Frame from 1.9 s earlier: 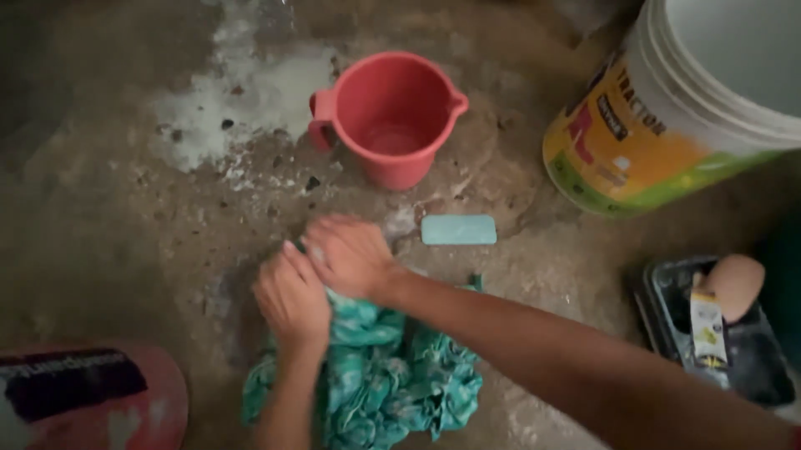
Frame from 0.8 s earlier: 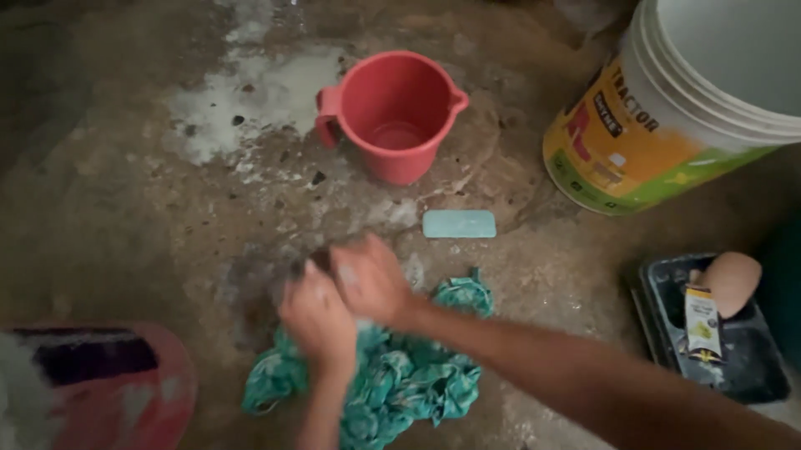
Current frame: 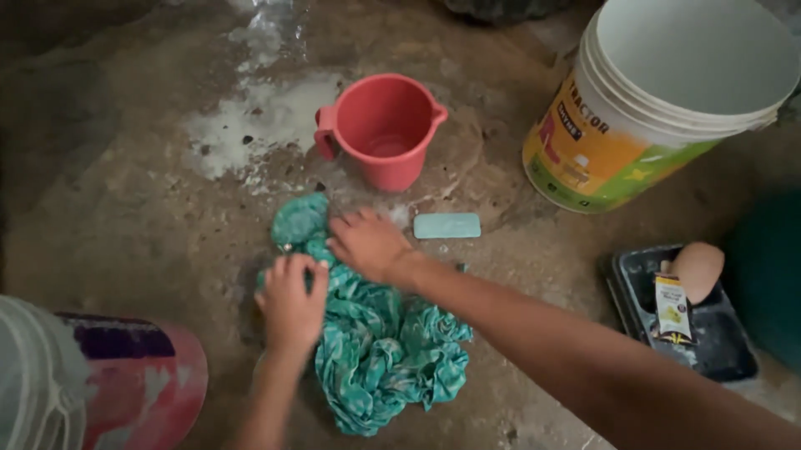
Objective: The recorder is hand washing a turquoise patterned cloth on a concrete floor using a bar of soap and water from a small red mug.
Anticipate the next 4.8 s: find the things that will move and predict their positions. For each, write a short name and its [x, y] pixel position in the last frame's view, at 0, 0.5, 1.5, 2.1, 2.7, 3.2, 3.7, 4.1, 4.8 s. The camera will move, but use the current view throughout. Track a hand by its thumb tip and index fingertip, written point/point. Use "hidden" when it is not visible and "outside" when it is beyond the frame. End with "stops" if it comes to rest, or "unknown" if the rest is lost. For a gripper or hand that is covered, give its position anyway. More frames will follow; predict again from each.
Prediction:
turquoise patterned cloth: [365, 328] [369, 347] [359, 337] [360, 341] [351, 329] [360, 335] [368, 355] [368, 341] [364, 346]
left hand: [324, 267]/[310, 269] [312, 285]/[317, 303] [286, 235]/[284, 259] [288, 238]/[279, 229] [286, 228]/[275, 231] [295, 240]/[292, 243] [317, 259]/[315, 265] [326, 281]/[317, 276] [293, 261]/[298, 285]
right hand: [330, 245]/[332, 225] [324, 283]/[336, 283] [300, 234]/[316, 241] [299, 232]/[299, 219] [288, 229]/[292, 216] [296, 238]/[302, 236] [320, 257]/[335, 258] [323, 279]/[330, 270] [315, 254]/[334, 259]

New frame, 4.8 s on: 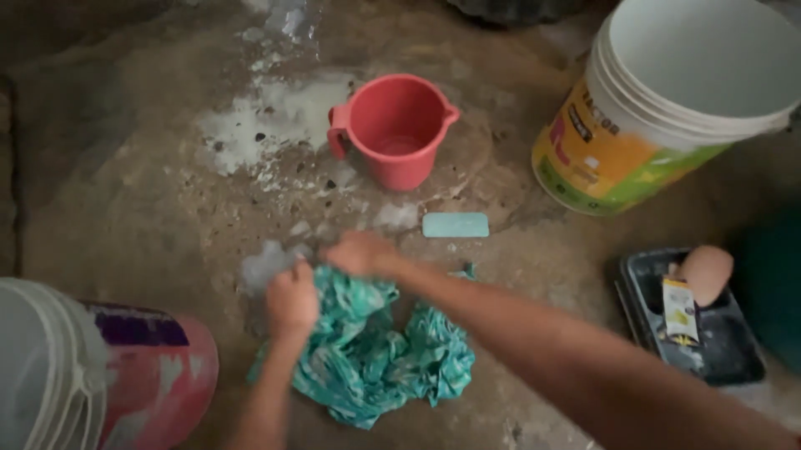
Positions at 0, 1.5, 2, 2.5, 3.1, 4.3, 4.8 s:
turquoise patterned cloth: [369, 344] [377, 302] [365, 351] [366, 343] outside stops
red plastic mug: [397, 130] [418, 138] [386, 194] [376, 175] [149, 217] hidden outside
left hand: [301, 258]/[306, 282] [352, 267]/[316, 217] [347, 272]/[333, 227] [304, 205]/[319, 217] [55, 186]/[81, 189] unknown
right hand: [324, 252]/[341, 257] [432, 195]/[415, 184] [368, 295]/[377, 277] [349, 267]/[350, 252] [77, 282]/[41, 257] unknown

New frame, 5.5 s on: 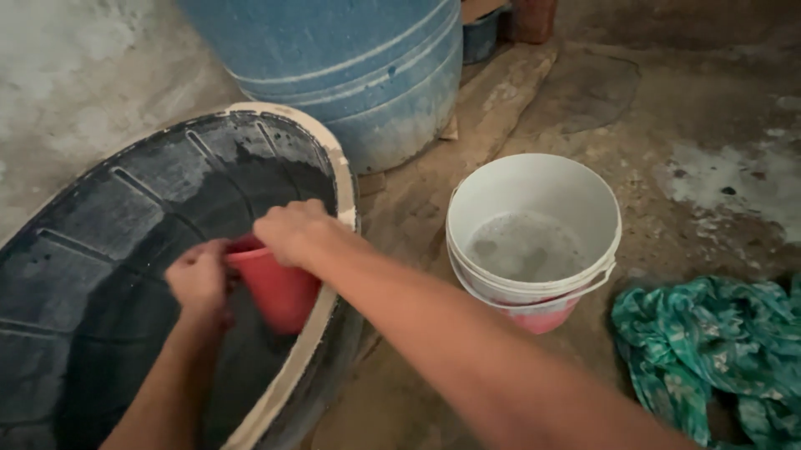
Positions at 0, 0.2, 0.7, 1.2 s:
red plastic mug: [278, 281] [237, 232] [253, 133] [527, 122]
left hand: [224, 241]/[227, 248] [161, 221]/[171, 221] [108, 90]/[135, 107] [424, 65]/[435, 72]
right hand: [284, 246]/[276, 240] [256, 224]/[242, 217] [310, 196]/[282, 154] [562, 192]/[568, 173]

